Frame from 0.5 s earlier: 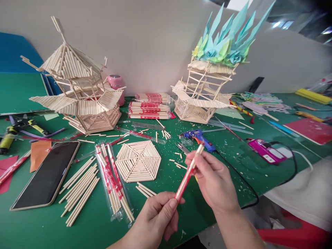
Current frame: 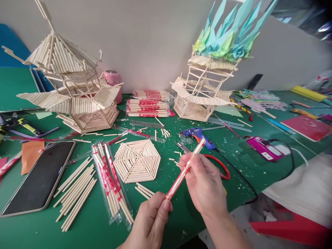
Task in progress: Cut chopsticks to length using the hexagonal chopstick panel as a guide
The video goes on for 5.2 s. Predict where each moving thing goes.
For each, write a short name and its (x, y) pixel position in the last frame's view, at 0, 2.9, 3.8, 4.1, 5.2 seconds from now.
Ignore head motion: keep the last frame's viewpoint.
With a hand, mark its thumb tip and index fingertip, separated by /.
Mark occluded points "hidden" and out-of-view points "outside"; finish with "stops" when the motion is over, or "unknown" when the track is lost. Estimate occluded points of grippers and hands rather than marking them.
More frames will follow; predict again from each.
wooden chopstick: (182, 174) (191, 171) (126, 151) (124, 148) (111, 162)
wooden chopstick: (184, 176) (191, 172) (172, 177) (162, 194) (162, 199)
right hand: (193, 156)/(185, 159) (201, 144)/(189, 149) (166, 167)/(165, 176) (156, 190)/(161, 196) (158, 192)/(158, 196)

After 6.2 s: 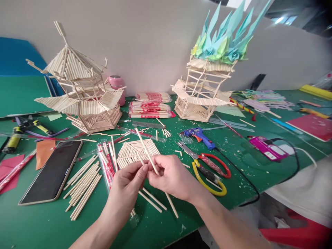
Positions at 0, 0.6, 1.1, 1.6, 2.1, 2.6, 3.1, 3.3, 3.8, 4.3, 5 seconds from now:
wooden chopstick: (157, 172) (153, 174) (152, 176) (153, 174) (159, 169) (164, 149) (162, 149) (151, 156) (145, 155) stops
short wooden guide stick: (143, 163) (140, 166) (139, 164) (138, 163) (144, 165) (140, 157) (150, 169) (145, 178) (143, 178) (143, 177) (145, 174)
left hand: (151, 165)/(156, 167) (140, 157)/(144, 157) (139, 157)/(140, 170) (139, 158)/(142, 162) (143, 161)/(144, 161) (137, 156)/(138, 154) (151, 169)/(151, 173) (154, 170)/(158, 182) (151, 166)/(155, 173) (152, 165)/(155, 176) (150, 164)/(155, 171)
right hand: (150, 172)/(161, 176) (149, 173)/(154, 187) (146, 174)/(150, 188) (144, 170)/(148, 180) (156, 169)/(163, 179) (157, 163)/(153, 162) (155, 153)/(156, 161) (149, 162)/(154, 172) (143, 160)/(150, 169) (143, 158)/(149, 168) (144, 156)/(147, 166)

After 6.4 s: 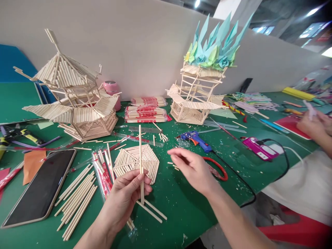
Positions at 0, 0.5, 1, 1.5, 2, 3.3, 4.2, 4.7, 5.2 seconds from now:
wooden chopstick: (141, 165) (131, 158) (132, 158) (137, 161) (145, 164) (149, 170) (151, 176) stops
short wooden guide stick: (143, 187) (136, 181) (136, 180) (136, 183) (139, 186) hidden hidden hidden hidden
scissors with red and yellow handles: (203, 167) (200, 169) (204, 170) (184, 179) (177, 183) (179, 190) (180, 198) stops
left hand: (146, 173)/(149, 173) (136, 168)/(139, 166) (138, 168)/(141, 167) (142, 170)/(146, 172) (147, 177)/(152, 179) (147, 178)/(150, 189) (148, 182)/(151, 196) (148, 186)/(150, 198) (149, 185)/(151, 195)
right hand: (173, 157)/(168, 156) (212, 176)/(206, 164) (207, 176)/(205, 167) (182, 191)/(180, 164) (176, 195)/(174, 167) (186, 203)/(180, 190) (185, 211)/(180, 195) (183, 212)/(178, 191) (182, 211)/(178, 190)

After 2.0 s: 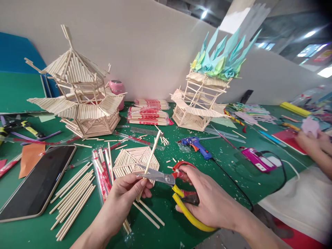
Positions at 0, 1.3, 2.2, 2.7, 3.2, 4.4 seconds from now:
wooden chopstick: (148, 166) (151, 173) (154, 179) (154, 182) (155, 181) (165, 185)
scissors with red and yellow handles: (180, 188) (181, 196) (182, 204) (182, 205) (183, 206) (186, 214)
left hand: (149, 180)/(153, 183) (149, 181)/(151, 193) (151, 185)/(152, 200) (151, 189)/(152, 202) (151, 189)/(152, 199) (153, 201)/(153, 209)
right hand: (177, 200)/(176, 172) (186, 209)/(180, 195) (185, 218)/(180, 201) (183, 219)/(179, 197) (181, 217)/(178, 195) (185, 226)/(179, 200)

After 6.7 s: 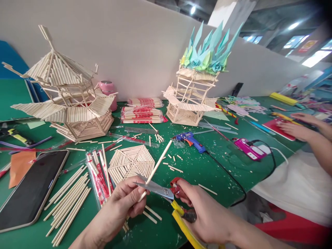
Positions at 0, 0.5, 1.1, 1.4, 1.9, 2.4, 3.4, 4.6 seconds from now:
wooden chopstick: (151, 176) (147, 171) (137, 165) (151, 178) (146, 180) (142, 176) (129, 182) (126, 185)
cut chopstick piece: hidden hidden hidden hidden hidden hidden (140, 167) (131, 169)
scissors with red and yellow handles: (178, 202) (175, 197) (191, 177) (193, 171) (190, 172) stops
left hand: (145, 185)/(147, 194) (145, 181)/(146, 190) (137, 172)/(140, 181) (146, 188)/(151, 185) (143, 185)/(147, 191) (141, 179)/(141, 191) (132, 166)/(136, 170) (132, 168)/(136, 179)
right hand: (182, 218)/(178, 202) (173, 211)/(174, 198) (186, 185)/(186, 171) (198, 175)/(199, 167) (153, 173)/(148, 173) (150, 169)/(148, 172) (142, 165)/(143, 177) (134, 168)/(134, 174)

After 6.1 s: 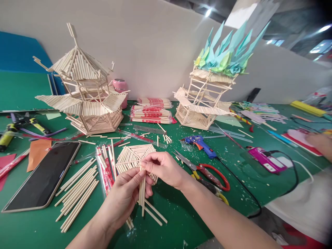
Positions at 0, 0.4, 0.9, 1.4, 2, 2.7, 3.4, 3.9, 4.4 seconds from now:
wooden chopstick: (141, 188) (147, 185) (163, 206) (151, 184) (147, 184) (146, 183) (145, 183) (150, 183) (142, 174)
short wooden guide stick: (140, 189) (146, 187) (160, 206) (150, 190) (145, 189) (144, 188) (143, 186) (148, 185) (142, 177)
cut chopstick piece: (144, 192) (148, 192) (171, 213) (153, 182) (149, 182) (148, 181) (147, 181) (152, 183) (143, 172)
left hand: (149, 170)/(154, 179) (143, 168)/(149, 165) (147, 192)/(167, 185) (156, 180)/(161, 185) (153, 175)/(158, 182) (152, 174)/(155, 178) (151, 171)/(153, 171) (152, 174)/(155, 173) (137, 168)/(142, 164)
right hand: (140, 162)/(142, 171) (147, 156)/(151, 163) (147, 171)/(153, 178) (147, 172)/(152, 172) (141, 167)/(150, 176) (141, 167)/(149, 176) (139, 165)/(147, 175) (141, 171)/(145, 175) (209, 179)/(204, 168)

